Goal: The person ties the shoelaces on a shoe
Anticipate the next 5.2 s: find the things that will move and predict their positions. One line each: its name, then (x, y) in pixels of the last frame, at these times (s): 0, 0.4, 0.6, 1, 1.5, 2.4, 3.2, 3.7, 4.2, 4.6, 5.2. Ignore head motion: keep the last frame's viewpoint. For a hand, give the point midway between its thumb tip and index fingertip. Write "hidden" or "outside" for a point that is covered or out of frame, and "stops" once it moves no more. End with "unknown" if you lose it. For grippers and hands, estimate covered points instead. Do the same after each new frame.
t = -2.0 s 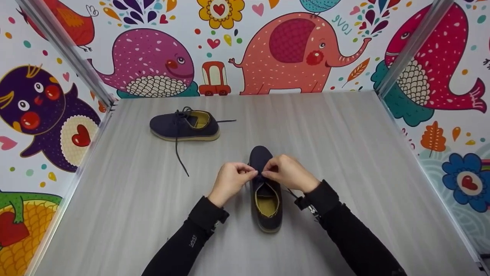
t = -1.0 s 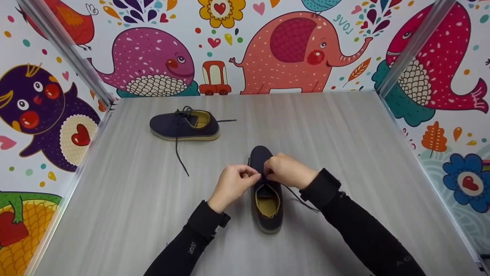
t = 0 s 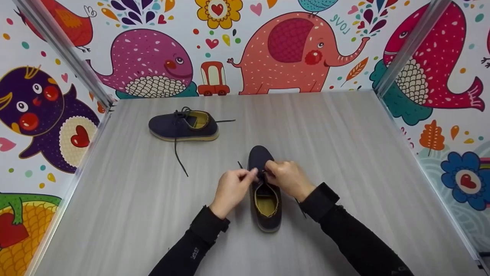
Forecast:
left hand: (258, 179) (259, 175) (260, 177) (256, 178) (254, 180) (241, 182) (247, 178) (234, 174) (231, 179) (238, 179) (241, 176)
right hand: (268, 176) (266, 175) (265, 176) (268, 174) (267, 185) (279, 180) (279, 180) (282, 177) stops

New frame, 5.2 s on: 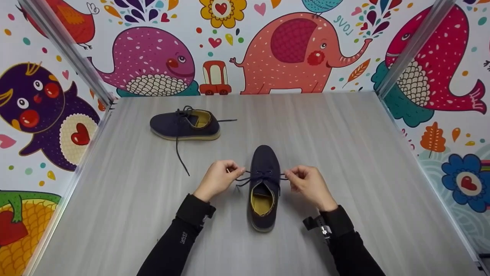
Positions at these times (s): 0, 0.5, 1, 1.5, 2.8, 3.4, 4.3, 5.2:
navy lace-up shoe: (263, 189) (264, 188) (264, 188) (264, 188) (263, 188) (263, 188) (263, 189) (278, 173)
left hand: (243, 176) (235, 173) (226, 176) (229, 176) (229, 183) (238, 190) (252, 199) (273, 184)
right hand: (285, 178) (286, 181) (291, 185) (282, 181) (294, 190) (287, 190) (277, 210) (283, 193)

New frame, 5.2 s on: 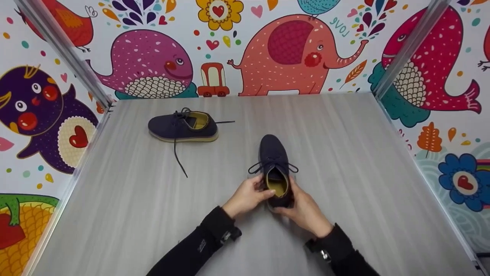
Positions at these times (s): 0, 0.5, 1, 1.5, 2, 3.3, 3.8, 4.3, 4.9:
navy lace-up shoe: (276, 173) (289, 141) (292, 125) (292, 121) stops
navy lace-up shoe: (183, 126) (183, 126) (183, 126) (183, 126) (183, 126) (182, 126) (183, 125) (192, 129) (244, 129)
left hand: (271, 185) (288, 152) (290, 136) (291, 132) (280, 130) (187, 134) (177, 133) (180, 135) (226, 132)
right hand: (281, 194) (293, 158) (296, 142) (296, 139) (301, 139) (298, 175) (296, 178) (289, 175) (271, 134)

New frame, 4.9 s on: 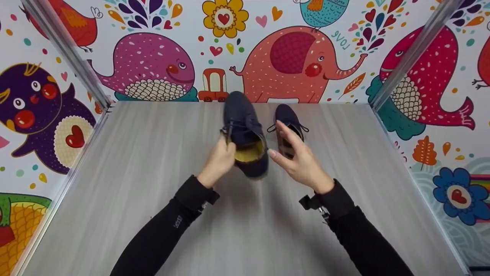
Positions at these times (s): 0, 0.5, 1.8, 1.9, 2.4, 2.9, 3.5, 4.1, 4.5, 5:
navy lace-up shoe: (245, 136) (265, 170) (263, 194) (263, 194) (262, 194) stops
left hand: (227, 138) (248, 165) (248, 188) (248, 189) (238, 187) (225, 189) (213, 190) (193, 191) (193, 185) (194, 184)
right hand: (273, 142) (277, 172) (279, 192) (278, 192) (283, 188) (294, 188) (310, 190) (321, 194) (317, 196) (320, 189)

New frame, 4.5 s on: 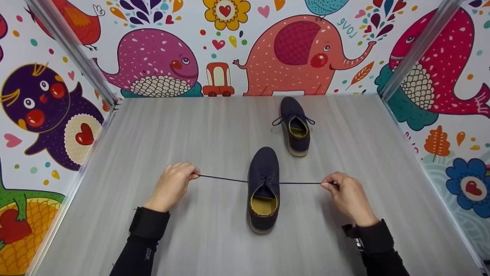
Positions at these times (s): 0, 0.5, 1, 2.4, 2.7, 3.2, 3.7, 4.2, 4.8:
left hand: (198, 180) (199, 178) (214, 147) (284, 155) (263, 153) (236, 165) (241, 175) (250, 170) (260, 175)
right hand: (323, 189) (326, 182) (325, 186) (325, 188) (326, 185) (303, 158) (246, 149) (263, 152) (305, 184)

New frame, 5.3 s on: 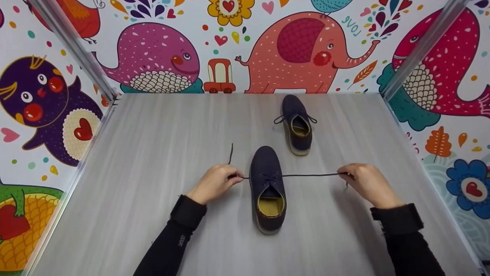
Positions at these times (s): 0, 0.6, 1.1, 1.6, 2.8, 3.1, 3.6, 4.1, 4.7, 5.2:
left hand: (243, 182) (239, 189) (254, 184) (258, 182) (254, 180) (252, 182) (251, 182) (245, 183) (257, 186) (251, 183)
right hand: (339, 178) (339, 184) (308, 186) (276, 183) (272, 179) (281, 175) (288, 180) (336, 184) (284, 186) (293, 185)

